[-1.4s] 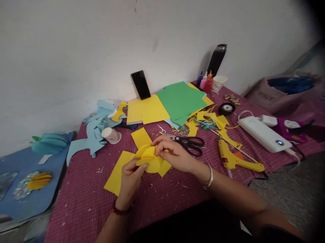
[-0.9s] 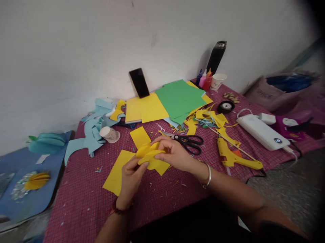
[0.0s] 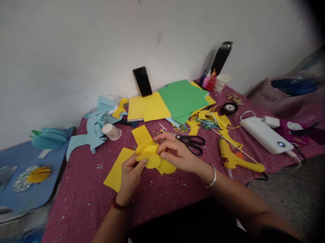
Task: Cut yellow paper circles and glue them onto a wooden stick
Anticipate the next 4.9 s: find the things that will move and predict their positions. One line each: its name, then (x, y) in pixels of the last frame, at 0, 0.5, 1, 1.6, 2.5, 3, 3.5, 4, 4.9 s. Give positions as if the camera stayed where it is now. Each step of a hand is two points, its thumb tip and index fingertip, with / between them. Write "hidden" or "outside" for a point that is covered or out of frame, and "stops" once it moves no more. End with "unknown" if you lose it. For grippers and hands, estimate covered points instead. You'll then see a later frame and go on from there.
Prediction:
stack of yellow paper circles: (149, 155) (149, 151) (150, 152) (117, 155) (148, 159) (153, 177) (168, 230) (98, 224) (66, 214)
left hand: (146, 159)/(147, 158) (149, 160)/(149, 161) (151, 161)/(150, 163) (117, 158)/(109, 162) (144, 160)/(142, 146) (151, 172)/(153, 162) (166, 227)/(160, 205) (104, 219)/(105, 207) (62, 210)/(65, 206)
right hand: (161, 154)/(160, 156) (158, 153)/(160, 158) (155, 158)/(162, 159) (171, 164)/(170, 156) (157, 148)/(157, 150) (157, 171)/(153, 162) (168, 213)/(174, 219) outside (79, 184)/(78, 181)

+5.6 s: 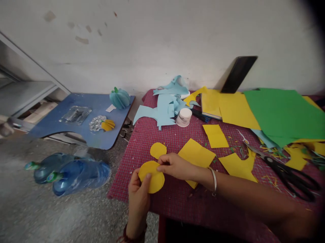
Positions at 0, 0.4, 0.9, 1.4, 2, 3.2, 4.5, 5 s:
stack of yellow paper circles: (151, 177) (147, 178) (140, 180) (150, 181) (152, 177) (151, 176) (138, 174) (150, 178)
left hand: (149, 173)/(146, 169) (144, 173)/(141, 170) (139, 175)/(138, 172) (149, 177)/(145, 170) (147, 175)/(150, 171) (143, 175)/(146, 169) (141, 175)/(139, 176) (145, 173)/(147, 173)
right hand: (157, 169)/(161, 171) (157, 160)/(165, 161) (161, 150)/(160, 148) (155, 174)/(158, 173) (157, 168)/(163, 169) (156, 172)/(162, 174) (162, 145)/(162, 146) (167, 183)/(172, 185)

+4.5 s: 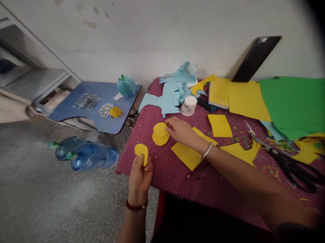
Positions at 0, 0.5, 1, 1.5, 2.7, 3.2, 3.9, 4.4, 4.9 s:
stack of yellow paper circles: (142, 153) (152, 158) (157, 127) (161, 133) stops
large yellow paper rectangle: (193, 151) (193, 151) (193, 151) (193, 151) (195, 146) (191, 137) (194, 132) (195, 128) (195, 128)
medium yellow paper square: (238, 153) (238, 153) (238, 153) (238, 153) (238, 153) (238, 153) (238, 153) (235, 157) (230, 156)
left hand: (144, 154)/(143, 154) (148, 152)/(150, 154) (154, 122)/(153, 128) (159, 132)/(160, 123) (198, 166)/(196, 150) (188, 145)/(185, 150) unknown
right hand: (165, 130)/(165, 131) (167, 161)/(172, 164) (227, 166)/(225, 172) (237, 166)/(234, 171) (229, 180)/(224, 181) (233, 199)/(227, 198) (251, 189)/(245, 188) (279, 169)/(275, 165) (264, 161)/(266, 152)

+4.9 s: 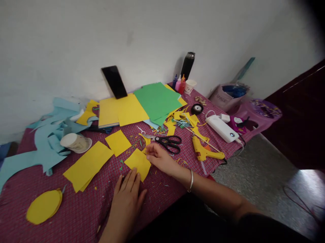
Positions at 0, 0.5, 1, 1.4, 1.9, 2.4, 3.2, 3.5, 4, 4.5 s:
medium yellow paper square: (138, 163) (140, 163) (137, 173) (146, 188) (146, 184) (145, 195) (146, 196) (146, 193) (152, 168) (152, 167)
left hand: (142, 187)/(141, 175) (142, 187)/(141, 175) (126, 191)/(133, 183) (141, 191)/(142, 194) (141, 202)/(142, 204) (140, 206)/(143, 205) (141, 200)/(148, 192) (134, 202)/(145, 195) (119, 155)/(123, 142) (119, 146)/(119, 149)
right hand: (147, 157)/(146, 149) (146, 163)/(145, 161) (146, 173)/(148, 173) (148, 182)/(154, 186) (147, 177)/(147, 180) (146, 184)/(141, 187) (146, 184)/(144, 186) (147, 180)/(143, 179) (152, 162)/(150, 162) (152, 166)/(148, 160)

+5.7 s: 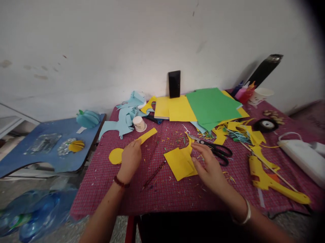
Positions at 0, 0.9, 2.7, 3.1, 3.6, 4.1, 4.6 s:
large yellow paper rectangle: (146, 137) (176, 153) (175, 158) (175, 158) (173, 175) (173, 184) (179, 182)
left hand: (138, 147)/(141, 142) (186, 216)/(183, 187) (180, 183)/(159, 165) (148, 204)/(171, 190) (158, 166)/(159, 159) (161, 178)/(159, 174) (172, 177)/(174, 174)
right hand: (192, 158)/(190, 147) (189, 148)/(183, 149) (187, 156)/(180, 154) (188, 156)/(181, 154) (183, 164)/(175, 163) (182, 174)/(178, 171) (189, 171)/(193, 177)

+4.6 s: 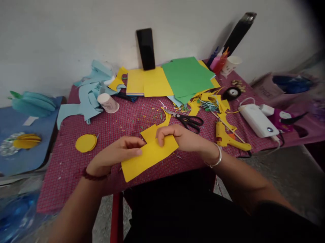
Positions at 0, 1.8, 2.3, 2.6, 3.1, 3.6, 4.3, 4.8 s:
large yellow paper rectangle: (149, 155) (144, 153) (140, 159) (143, 158) (145, 146) (150, 156) (143, 152) (120, 141)
black-handled scissors: (185, 120) (180, 160) (174, 160) (175, 156) (176, 151) (175, 155) (176, 150) (190, 143)
left hand: (144, 152)/(147, 149) (139, 146)/(140, 143) (139, 150)/(141, 147) (143, 151)/(144, 154) (146, 148)/(140, 135) (147, 152)/(150, 144) (139, 150)/(132, 134) (117, 137)/(115, 135)
right hand: (161, 143)/(164, 148) (208, 163)/(183, 164) (199, 157)/(176, 161) (196, 153)/(178, 162) (197, 150)/(181, 160) (195, 152)/(179, 161) (191, 154)/(175, 158) (187, 144)/(181, 132)

